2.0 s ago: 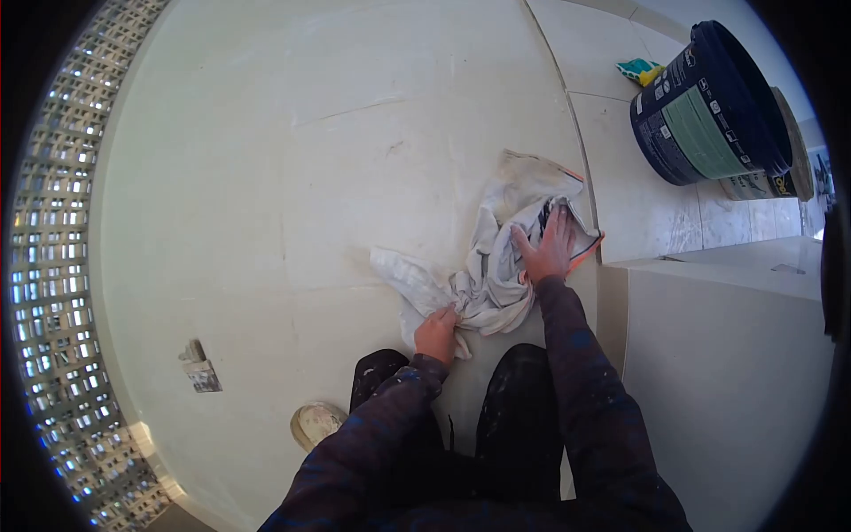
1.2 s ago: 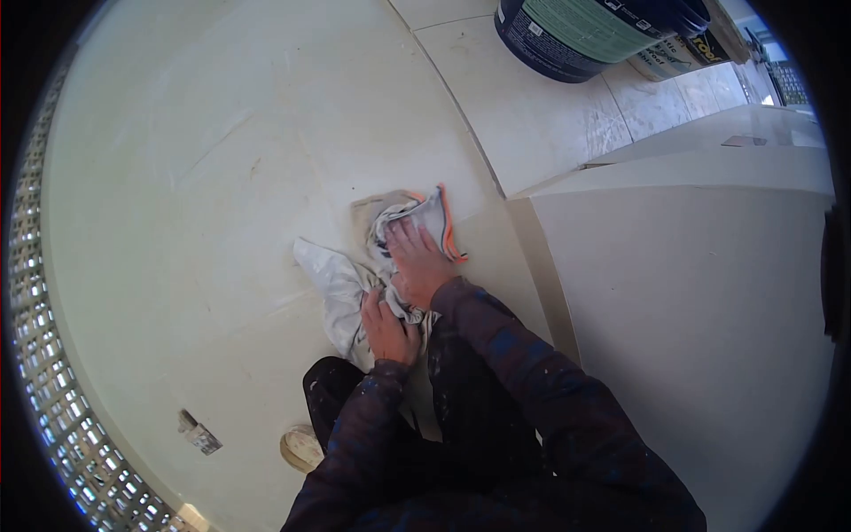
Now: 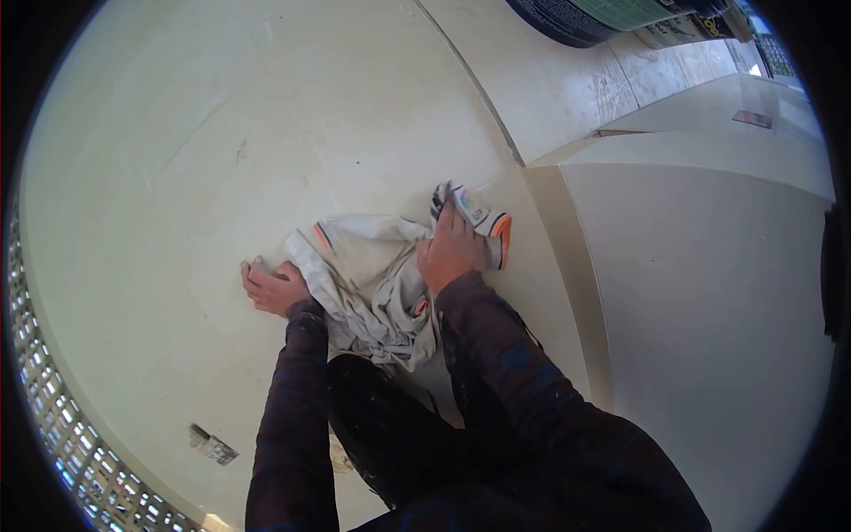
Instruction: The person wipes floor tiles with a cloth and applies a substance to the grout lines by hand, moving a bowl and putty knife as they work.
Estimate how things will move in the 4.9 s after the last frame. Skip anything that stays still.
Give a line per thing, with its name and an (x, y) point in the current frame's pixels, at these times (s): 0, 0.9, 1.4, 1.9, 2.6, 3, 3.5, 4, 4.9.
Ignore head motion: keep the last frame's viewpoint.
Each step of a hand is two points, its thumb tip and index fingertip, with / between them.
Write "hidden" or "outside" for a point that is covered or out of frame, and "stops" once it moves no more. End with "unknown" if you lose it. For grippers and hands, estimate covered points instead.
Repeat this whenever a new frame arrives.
white shirt rag with orange trim: (386, 279) (388, 266) (380, 259) (382, 271) (341, 272) (312, 229) (338, 285) (331, 248) (330, 245)
left hand: (275, 266)/(255, 256) (273, 262)/(253, 255) (271, 264)/(251, 255) (274, 268)/(254, 260) (276, 269)/(251, 259) (287, 238)/(262, 214) (269, 331)/(243, 321) (272, 327)/(246, 316) (274, 328)/(248, 316)
right hand: (409, 254)/(433, 213) (471, 214)/(499, 169) (449, 195)/(470, 147) (460, 210)/(488, 163) (354, 271)/(348, 219) (277, 133)/(275, 88) (368, 262)/(353, 210) (320, 178)/(307, 132) (305, 116)/(302, 91)

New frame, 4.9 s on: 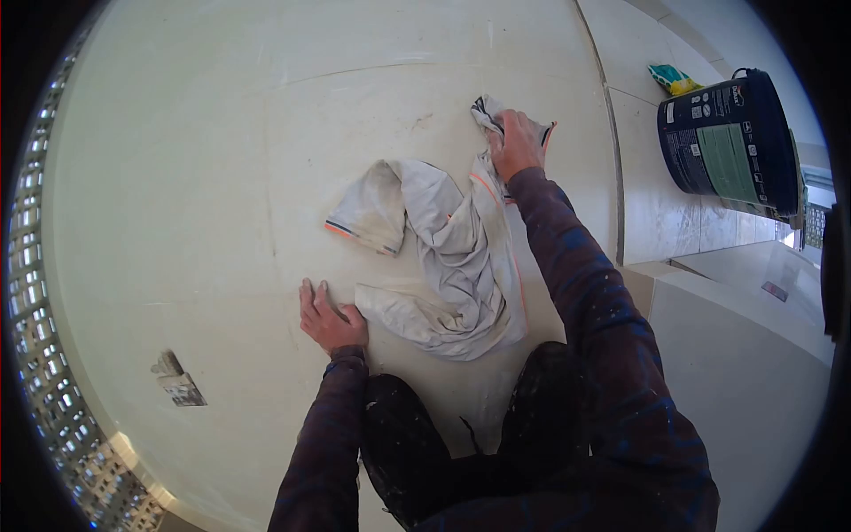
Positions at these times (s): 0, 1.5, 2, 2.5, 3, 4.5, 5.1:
white shirt rag with orange trim: (445, 253) (444, 237) (442, 249) (440, 225) (454, 281) (451, 377) (451, 369)
right hand: (488, 129)/(496, 105) (494, 103)/(491, 99) (489, 111)/(487, 102) (498, 171)/(492, 158) (501, 183)/(499, 169) (496, 399)/(493, 388) (511, 344)/(512, 334)

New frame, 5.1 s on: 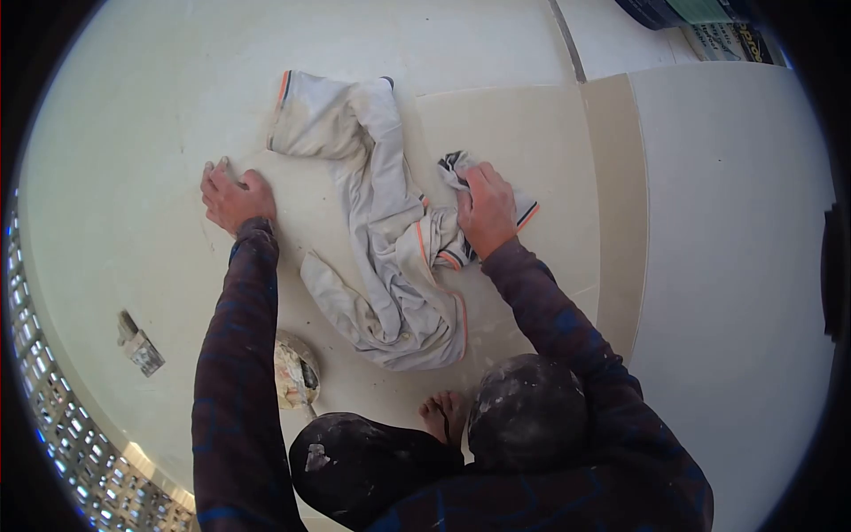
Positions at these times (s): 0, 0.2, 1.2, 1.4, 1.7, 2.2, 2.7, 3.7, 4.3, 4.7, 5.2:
white shirt rag with orange trim: (386, 233) (385, 232) (400, 251) (397, 253) (398, 258) (406, 298) (392, 300) (376, 211) (403, 290) (401, 321) (402, 312)
grout bowl with green-handled trowel: (294, 371) (294, 371) (294, 371) (294, 371) (294, 371) (294, 371) (294, 371) (269, 359) (240, 417) stops
right hand: (460, 187)/(457, 170) (460, 202)/(458, 186) (490, 219)/(488, 197) (509, 277)/(507, 259) (501, 287)/(501, 271) (494, 281)/(499, 269) (466, 315)/(462, 306) (397, 94)/(394, 80) (524, 269)/(528, 257) (496, 310)/(499, 304) (504, 296)/(509, 287)

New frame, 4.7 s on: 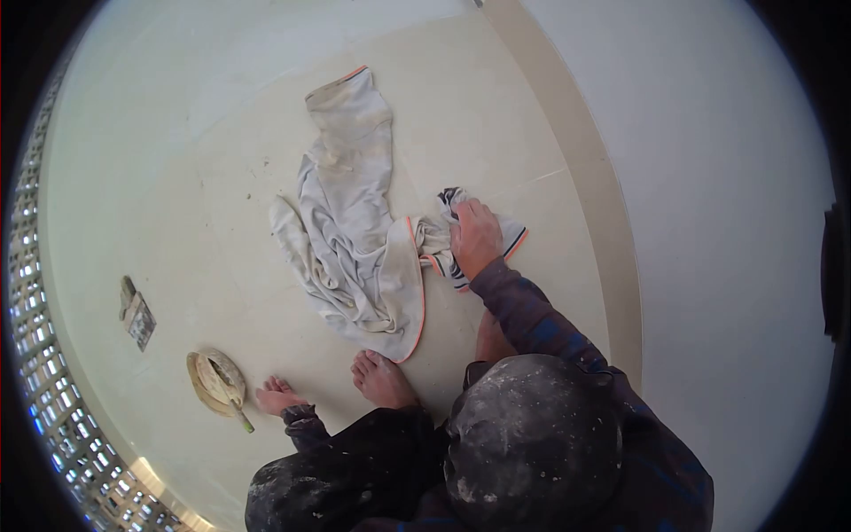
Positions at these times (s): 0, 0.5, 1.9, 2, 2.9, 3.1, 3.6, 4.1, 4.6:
white shirt rag with orange trim: (356, 233) (360, 231) (379, 212) (389, 216) (420, 258) (404, 240) (360, 255) (502, 144) (530, 222)
left hand: (251, 387)/(263, 379) (262, 332)/(250, 328) (422, 254)/(426, 224) (419, 273)/(424, 242) (402, 289)/(410, 278) (381, 265)/(386, 257) (358, 292)/(351, 276) (270, 317)/(258, 299) (302, 297)/(300, 280)
right hand: (457, 217)/(458, 208) (466, 207)/(468, 195) (493, 254)/(492, 237) (525, 233)/(527, 217) (483, 325)/(478, 320) (485, 233)/(488, 220) (440, 286)/(420, 239) (655, 108)/(607, 62) (563, 277)/(563, 195)

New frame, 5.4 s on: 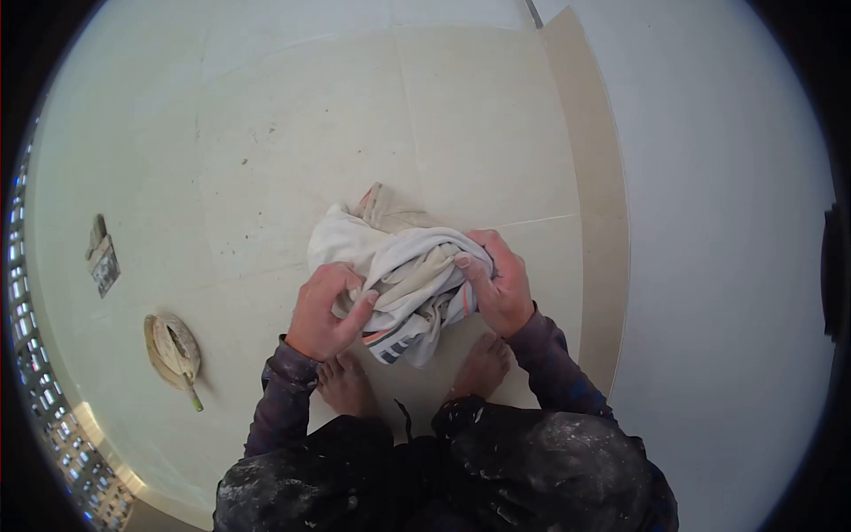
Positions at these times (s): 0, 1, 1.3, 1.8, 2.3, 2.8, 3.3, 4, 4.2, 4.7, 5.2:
white shirt rag with orange trim: (399, 273) (395, 273) (405, 277) (387, 296) (391, 278) (363, 333) (316, 333) (338, 442) (404, 427) (252, 295) (289, 379)
left hand: (363, 294)/(356, 283) (360, 261)/(356, 248) (327, 263)/(325, 251) (323, 287)/(306, 264) (357, 296)/(351, 269) (232, 488)/(222, 483) (252, 487)/(242, 484) (256, 488)/(248, 486) (253, 488)/(244, 486) (257, 490)/(249, 487) (279, 492)/(273, 490)
right hand: (455, 258)/(457, 239) (441, 235)/(441, 227) (469, 230)/(467, 225) (483, 251)/(488, 248) (406, 293)/(393, 259) (399, 337)/(371, 319) (329, 304)/(310, 309) (375, 441)/(343, 447) (414, 427)/(398, 435) (238, 297)/(241, 278) (285, 402)/(270, 401)

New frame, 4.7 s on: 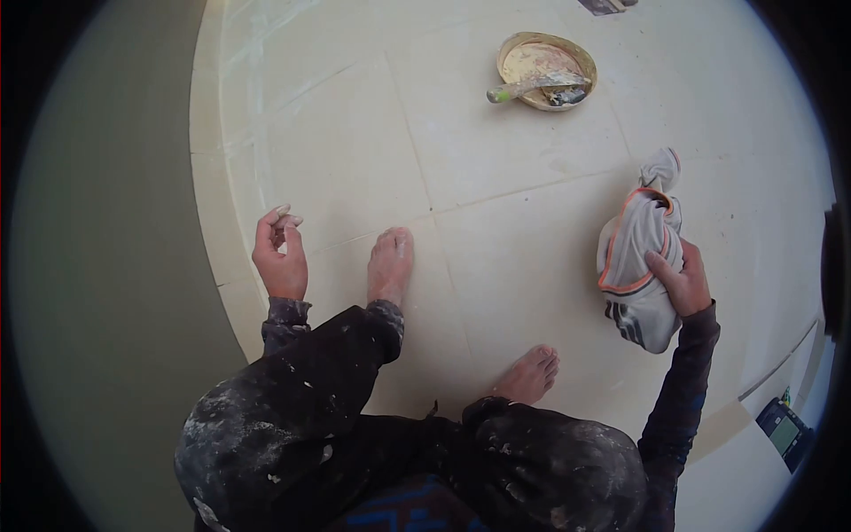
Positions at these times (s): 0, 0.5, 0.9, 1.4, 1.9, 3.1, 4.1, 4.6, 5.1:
white shirt rag with orange trim: (641, 259) (497, 261) (467, 237) (465, 254) (439, 328) (478, 200) (385, 250) (366, 238) (343, 184)
left hand: (286, 221)/(284, 205) (284, 243)/(281, 231) (292, 234)/(291, 222) (292, 235)/(290, 223) (289, 236)/(287, 224) (288, 276)/(286, 268) (330, 269)/(323, 269) (321, 262)/(312, 258) (296, 144)/(291, 138)
right hand: (650, 253)/(646, 236) (448, 246)/(438, 221) (452, 221)/(435, 190) (452, 239)/(436, 209) (397, 366)/(369, 346) (467, 163)/(464, 141) (403, 89)/(403, 76) (421, 82)/(424, 66) (427, 78)/(426, 64)

